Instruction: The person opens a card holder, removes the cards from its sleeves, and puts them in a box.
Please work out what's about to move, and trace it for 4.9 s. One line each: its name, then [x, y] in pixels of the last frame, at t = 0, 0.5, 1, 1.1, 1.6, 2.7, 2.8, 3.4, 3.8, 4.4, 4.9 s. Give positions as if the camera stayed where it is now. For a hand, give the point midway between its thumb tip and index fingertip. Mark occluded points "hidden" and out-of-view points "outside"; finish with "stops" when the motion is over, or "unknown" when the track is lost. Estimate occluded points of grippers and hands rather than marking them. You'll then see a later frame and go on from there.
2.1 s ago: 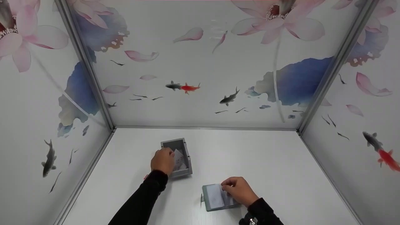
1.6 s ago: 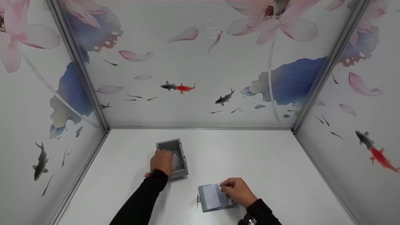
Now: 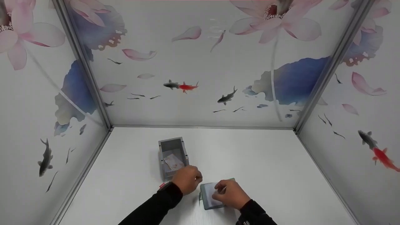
left hand: [204, 178] [210, 193] [208, 197] [208, 196] [209, 195] [210, 196] [210, 196] [210, 196] [209, 196] stops
right hand: [217, 193] [213, 197] [212, 195] [212, 194] [215, 185] [228, 192] [228, 192] [225, 192] [220, 191] [221, 191] [224, 191]

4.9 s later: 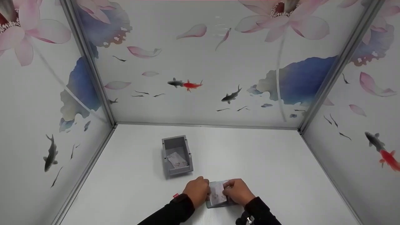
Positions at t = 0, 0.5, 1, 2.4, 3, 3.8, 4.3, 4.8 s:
white patterned card: [218, 193] [226, 187] [223, 185] [191, 155] [182, 152] [180, 155] [183, 159] hidden
left hand: [210, 193] [211, 196] [215, 186] [189, 150] [177, 147] [178, 151] [182, 158] [193, 155]
right hand: [227, 190] [235, 184] [231, 181] [227, 184] [230, 186] [230, 188] [229, 189] [219, 191]

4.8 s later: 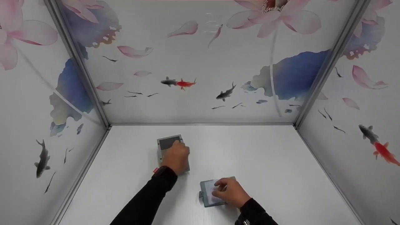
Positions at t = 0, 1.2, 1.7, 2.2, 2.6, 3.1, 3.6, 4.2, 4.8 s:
white patterned card: hidden [213, 192] [213, 192] [213, 192] [212, 192] [213, 191] [215, 190] [223, 188] [221, 186]
left hand: [189, 155] [208, 196] [208, 196] [208, 195] [207, 195] [206, 195] [207, 195] [208, 196] [210, 185]
right hand: [216, 190] [222, 180] [231, 187] [233, 188] [223, 190] [221, 191] [223, 191] [231, 187] [229, 184]

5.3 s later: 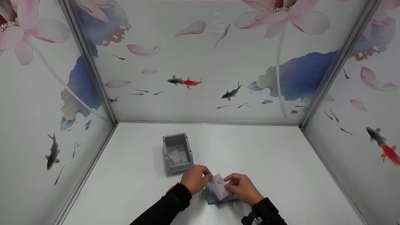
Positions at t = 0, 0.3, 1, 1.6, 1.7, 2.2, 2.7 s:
green card holder with clear sleeves: [223, 198] [223, 198] [222, 190] stops
white patterned card: [219, 186] [218, 187] [202, 166] [178, 149] [177, 149] [181, 153] hidden
left hand: [215, 178] [214, 179] [199, 158] [176, 143] [175, 143] [180, 148] [181, 150]
right hand: [227, 184] [225, 184] [230, 186] [233, 189] stops

